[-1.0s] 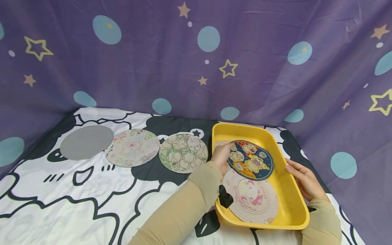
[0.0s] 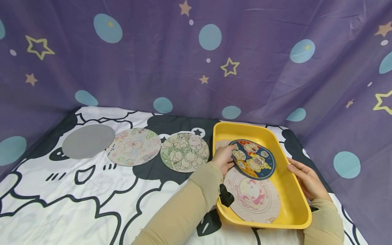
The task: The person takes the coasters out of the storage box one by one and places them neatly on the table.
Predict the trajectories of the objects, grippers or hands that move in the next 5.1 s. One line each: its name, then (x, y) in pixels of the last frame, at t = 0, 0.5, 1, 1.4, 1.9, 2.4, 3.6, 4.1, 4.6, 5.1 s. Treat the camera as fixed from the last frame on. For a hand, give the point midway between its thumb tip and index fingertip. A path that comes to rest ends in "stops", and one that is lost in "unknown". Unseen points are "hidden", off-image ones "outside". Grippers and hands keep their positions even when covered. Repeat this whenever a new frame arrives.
dark blue cartoon bear coaster: (252, 159) (252, 159) (249, 159) (249, 160) (250, 160) (250, 159) (254, 150) (247, 148) (237, 150) (225, 152)
left hand: (228, 146) (231, 149) (235, 151) (235, 154) (235, 153) (235, 153) (234, 144) (225, 142) (216, 143) (204, 145)

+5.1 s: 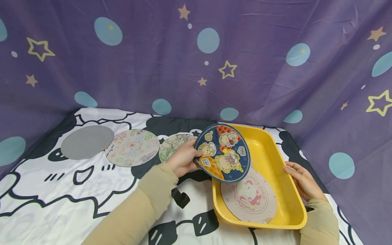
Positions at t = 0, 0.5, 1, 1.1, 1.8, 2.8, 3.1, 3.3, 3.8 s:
dark blue cartoon bear coaster: (222, 152) (217, 159) (211, 165) (209, 165) (195, 168) (177, 173) (177, 179) (178, 184) (181, 193)
left hand: (202, 146) (197, 147) (192, 152) (189, 152) (174, 153) (157, 158) (159, 162) (161, 166) (165, 172)

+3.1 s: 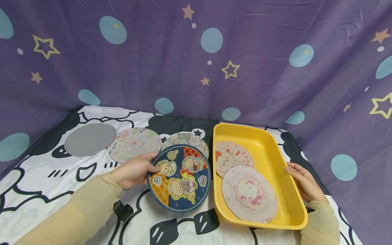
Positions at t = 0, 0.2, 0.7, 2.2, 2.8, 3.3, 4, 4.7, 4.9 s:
dark blue cartoon bear coaster: (179, 178) (180, 182) (183, 191) (182, 197) stops
left hand: (161, 161) (163, 165) (167, 171) (169, 172) (171, 171) (169, 169) (169, 167) (167, 169) (167, 171)

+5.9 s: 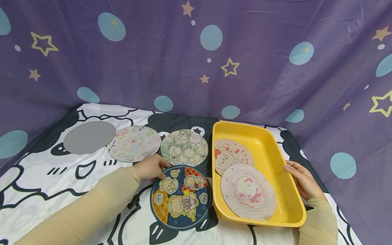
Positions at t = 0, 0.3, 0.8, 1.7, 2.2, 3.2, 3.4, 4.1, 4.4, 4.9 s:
left hand: (164, 173) (163, 172) (170, 162) (188, 152) (198, 150) (223, 146) (226, 144) (235, 143) (237, 144) (239, 149)

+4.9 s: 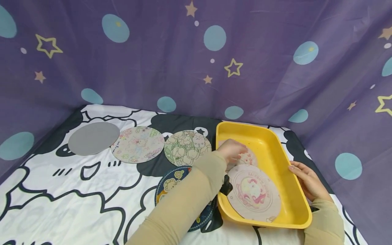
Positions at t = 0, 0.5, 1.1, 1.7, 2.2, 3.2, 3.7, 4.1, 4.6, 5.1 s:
pale pink cartoon girl coaster: (253, 193) (253, 193) (254, 191) (255, 192) (261, 191) (269, 188) (268, 176) (261, 170) (242, 161) (222, 158)
left hand: (243, 150) (242, 160) (241, 167) (246, 170) (253, 170) (260, 168) (255, 155) (245, 147) (221, 138) (199, 138)

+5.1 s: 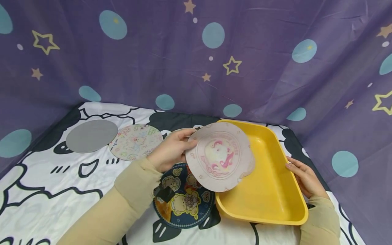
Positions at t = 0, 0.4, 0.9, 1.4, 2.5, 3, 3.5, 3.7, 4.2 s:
pale pink cartoon girl coaster: (220, 156) (207, 154) (194, 154) (183, 154) (154, 162) (148, 164) (140, 167) (138, 169) (131, 173)
left hand: (197, 136) (183, 136) (169, 140) (156, 140) (129, 148) (124, 152) (116, 156) (114, 158) (109, 163)

